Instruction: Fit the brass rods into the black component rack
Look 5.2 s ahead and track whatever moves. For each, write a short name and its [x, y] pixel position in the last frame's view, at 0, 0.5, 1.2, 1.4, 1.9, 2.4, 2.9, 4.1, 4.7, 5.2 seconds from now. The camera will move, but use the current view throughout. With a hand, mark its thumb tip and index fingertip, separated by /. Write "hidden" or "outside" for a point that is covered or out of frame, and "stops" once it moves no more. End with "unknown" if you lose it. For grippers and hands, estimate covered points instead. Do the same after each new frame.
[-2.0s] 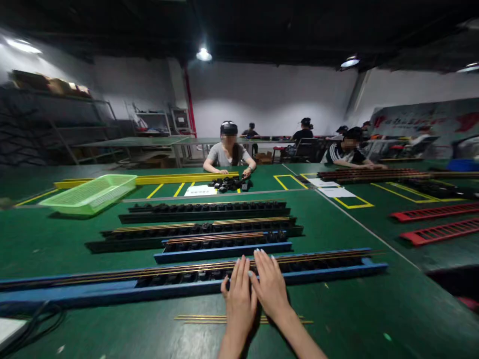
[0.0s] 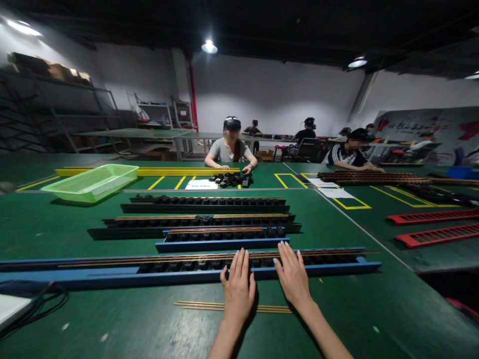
right hand: [275, 261]/[279, 242] [277, 260]/[278, 245] [284, 258]/[288, 240] [288, 254]/[290, 238] [304, 248]/[305, 237] [318, 245]/[316, 237] [329, 243]/[324, 240] [334, 239]/[330, 234] [339, 235]/[335, 233] [338, 236]/[334, 235]

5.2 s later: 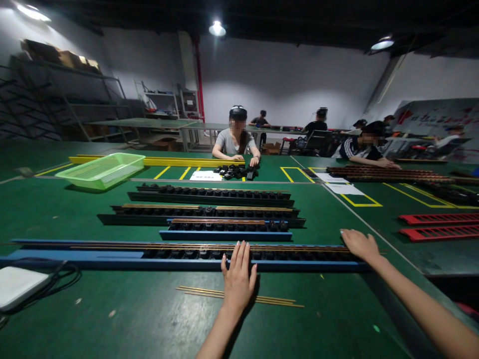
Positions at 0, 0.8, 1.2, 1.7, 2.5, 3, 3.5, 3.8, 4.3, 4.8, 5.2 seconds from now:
right hand: [344, 234]/[340, 233] [351, 232]/[348, 234] [344, 246]/[339, 238] [333, 251]/[333, 236] [306, 262]/[311, 241] [311, 257]/[311, 242] [281, 260]/[290, 240] [282, 259]/[290, 239] [269, 261]/[278, 240] [254, 265]/[263, 243] [255, 265]/[262, 243]

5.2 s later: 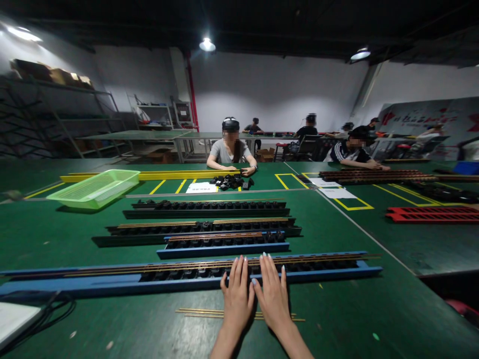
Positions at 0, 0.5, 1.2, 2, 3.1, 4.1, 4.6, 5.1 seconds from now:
right hand: [255, 280]/[260, 257] [244, 283]/[249, 258] [239, 284]/[245, 259] [249, 277]/[254, 255] [268, 267]/[271, 248] [286, 266]/[283, 248] [297, 265]/[294, 249] [311, 264]/[308, 249]

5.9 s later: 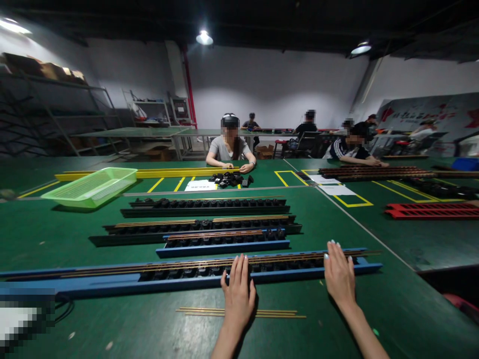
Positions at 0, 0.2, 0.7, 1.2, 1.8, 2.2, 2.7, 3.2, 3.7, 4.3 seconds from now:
right hand: [327, 260]/[327, 244] [329, 260]/[329, 246] [337, 257]/[341, 245] [346, 254]/[351, 243] [347, 254]/[350, 245] [333, 256]/[336, 244] [323, 256]/[327, 240] [313, 257]/[318, 242] [300, 262]/[304, 245] [280, 273]/[284, 250]

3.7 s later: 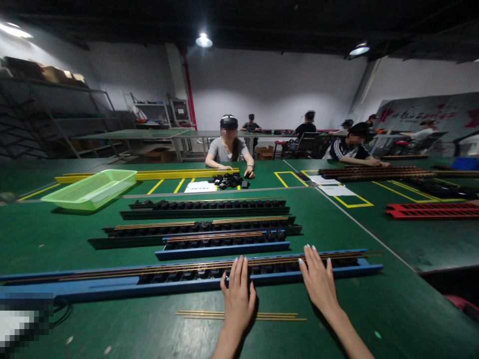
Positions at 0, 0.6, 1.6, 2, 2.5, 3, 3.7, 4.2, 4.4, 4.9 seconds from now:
left hand: [247, 282]/[247, 260] [247, 282]/[247, 260] [247, 282]/[247, 260] [246, 283]/[246, 260] [245, 285]/[246, 261] [246, 283]/[248, 261] [251, 279]/[252, 257] [243, 277]/[240, 255] [242, 275]/[238, 254] [229, 277]/[227, 256]
right hand: [300, 263]/[304, 246] [279, 274]/[284, 251] [266, 282]/[269, 258] [254, 285]/[260, 260] [250, 283]/[253, 259] [253, 279]/[253, 258] stops

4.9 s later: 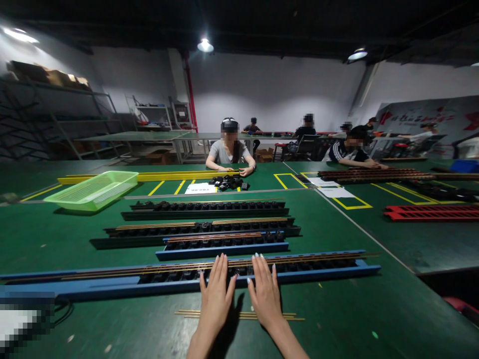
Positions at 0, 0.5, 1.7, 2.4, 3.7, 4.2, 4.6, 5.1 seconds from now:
left hand: [229, 277]/[227, 256] [217, 274]/[213, 255] [193, 273]/[191, 254] [175, 277]/[169, 259] [160, 274]/[159, 258] [155, 270]/[150, 259] unknown

